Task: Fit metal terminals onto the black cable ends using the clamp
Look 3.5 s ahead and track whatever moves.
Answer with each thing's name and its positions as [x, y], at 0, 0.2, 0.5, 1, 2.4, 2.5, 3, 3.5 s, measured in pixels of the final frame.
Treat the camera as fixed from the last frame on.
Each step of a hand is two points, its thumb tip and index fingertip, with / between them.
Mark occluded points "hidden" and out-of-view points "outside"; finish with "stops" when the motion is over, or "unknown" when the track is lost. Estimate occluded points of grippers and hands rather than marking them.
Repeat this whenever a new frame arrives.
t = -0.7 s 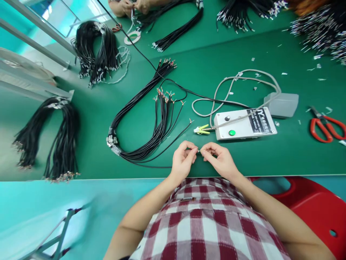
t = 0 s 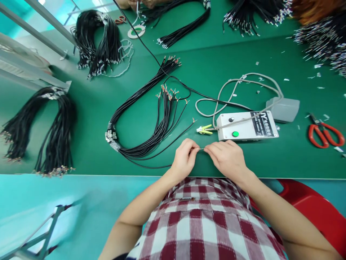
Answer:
tied bundle of black cables: [111, 135] [111, 135] [111, 135] [111, 135] [111, 135] [111, 135] [110, 135] [92, 175]
single black cable: [151, 168] [151, 167] [148, 167] [148, 161] [143, 165] [142, 165] [168, 146] [141, 184]
left hand: [197, 147]/[198, 151] [197, 144]/[196, 148] [194, 140]/[192, 143] [195, 129]/[193, 132] [192, 140]/[186, 131] [192, 138]/[186, 131] [155, 154]/[150, 143] [63, 166]/[76, 170]
right hand: [207, 148]/[208, 150] [203, 146]/[203, 143] [208, 135]/[207, 134] [210, 125]/[209, 132] [222, 154]/[221, 155] [219, 156]/[217, 156] [219, 157]/[216, 153] [199, 162]/[195, 156]

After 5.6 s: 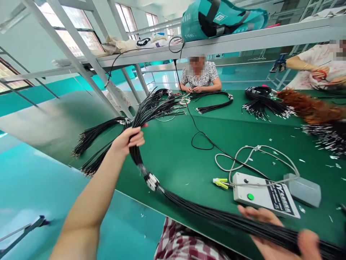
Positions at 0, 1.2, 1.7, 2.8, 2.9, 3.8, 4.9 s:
tied bundle of black cables: [152, 181] [143, 156] [147, 157] stops
left hand: [142, 128]/[151, 131] [184, 193]/[179, 194] [182, 189]/[179, 194] [229, 208]/[222, 209] [228, 209]/[222, 210] [226, 204]/[227, 213] [226, 199]/[222, 207]
right hand: [273, 223]/[233, 205] [221, 224]/[218, 213] [234, 214]/[226, 203] [234, 201]/[230, 206] [236, 202]/[232, 207] [234, 201]/[231, 204] [224, 203]/[224, 201]

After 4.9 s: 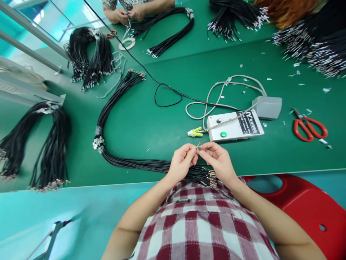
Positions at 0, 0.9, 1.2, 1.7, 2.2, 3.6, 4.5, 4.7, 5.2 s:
single black cable: [159, 161] [160, 162] [149, 157] [145, 157] [142, 159] [149, 160] [144, 161] stops
left hand: [199, 148]/[198, 154] [202, 147]/[199, 148] [197, 147]/[199, 151] [191, 143]/[191, 147] [185, 132]/[181, 136] [187, 132]/[186, 135] [189, 137]/[186, 141] [184, 134]/[182, 136] [186, 132]/[184, 134]
right hand: [198, 151]/[199, 148] [201, 150]/[202, 154] [207, 150]/[205, 153] [196, 145]/[197, 147] [199, 130]/[199, 133] [228, 143]/[227, 142] [190, 139]/[190, 139] [197, 131]/[197, 129] [199, 127]/[200, 133]

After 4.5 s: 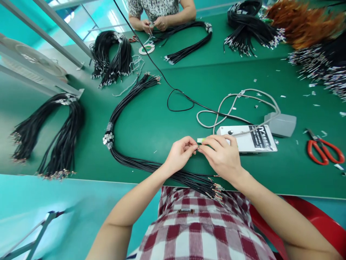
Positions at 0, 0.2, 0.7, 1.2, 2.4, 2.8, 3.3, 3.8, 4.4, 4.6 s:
single black cable: [154, 163] [153, 163] [152, 163] [153, 163] [142, 134] [153, 132] stops
single black cable: hidden hidden hidden hidden [159, 149] [161, 150] [154, 158] stops
left hand: [201, 145]/[196, 148] [195, 141]/[191, 143] [195, 139]/[193, 141] [196, 139]/[195, 141] [145, 96]/[145, 97] [209, 160]/[209, 159] [207, 161]/[209, 163] [207, 163]/[205, 165] stops
right hand: [200, 147]/[201, 147] [208, 140]/[208, 137] [209, 136]/[210, 142] [219, 143]/[217, 137] [225, 170]/[221, 166] [227, 168]/[223, 164] [221, 163]/[218, 160] [211, 157]/[211, 155] [212, 155]/[211, 157] [209, 158]/[208, 159]

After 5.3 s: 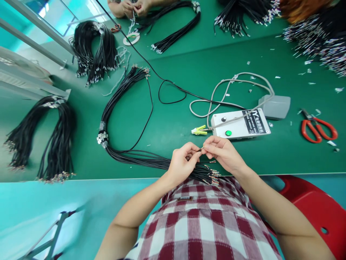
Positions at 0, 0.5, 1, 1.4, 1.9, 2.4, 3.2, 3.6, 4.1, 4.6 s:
left hand: [203, 152]/[200, 154] [201, 151]/[199, 155] [203, 152]/[200, 155] [202, 151]/[199, 155] [202, 150]/[198, 154] [200, 149]/[196, 151] [197, 150]/[198, 152] [202, 148]/[197, 146] [210, 146]/[203, 145] [211, 146]/[207, 146]
right hand: [204, 146]/[205, 146] [203, 148]/[202, 150] [206, 143]/[203, 145] [203, 147]/[203, 149] [203, 145]/[202, 148] [200, 147]/[200, 149] [204, 150]/[206, 154] [199, 147]/[201, 150] [204, 148]/[205, 152] [205, 151]/[206, 155]

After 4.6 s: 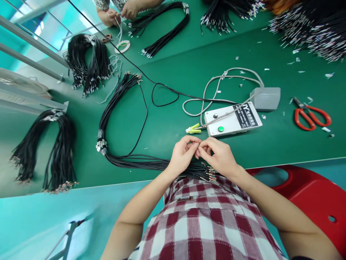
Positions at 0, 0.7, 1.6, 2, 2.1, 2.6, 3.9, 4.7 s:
single black cable: [146, 155] [146, 154] [142, 152] [142, 152] [142, 151] [143, 153] [136, 124] [134, 130]
left hand: [203, 143]/[201, 143] [196, 147]/[195, 148] [185, 143]/[186, 145] [181, 132]/[182, 134] [182, 131]/[182, 134] [183, 131]/[184, 133] [93, 80]/[100, 86] [183, 156]/[181, 157]
right hand: [200, 149]/[201, 153] [200, 148]/[200, 152] [194, 141]/[195, 140] [197, 124]/[197, 130] [197, 124]/[198, 130] [197, 125]/[198, 130] [217, 156]/[213, 153] [218, 150]/[213, 145]

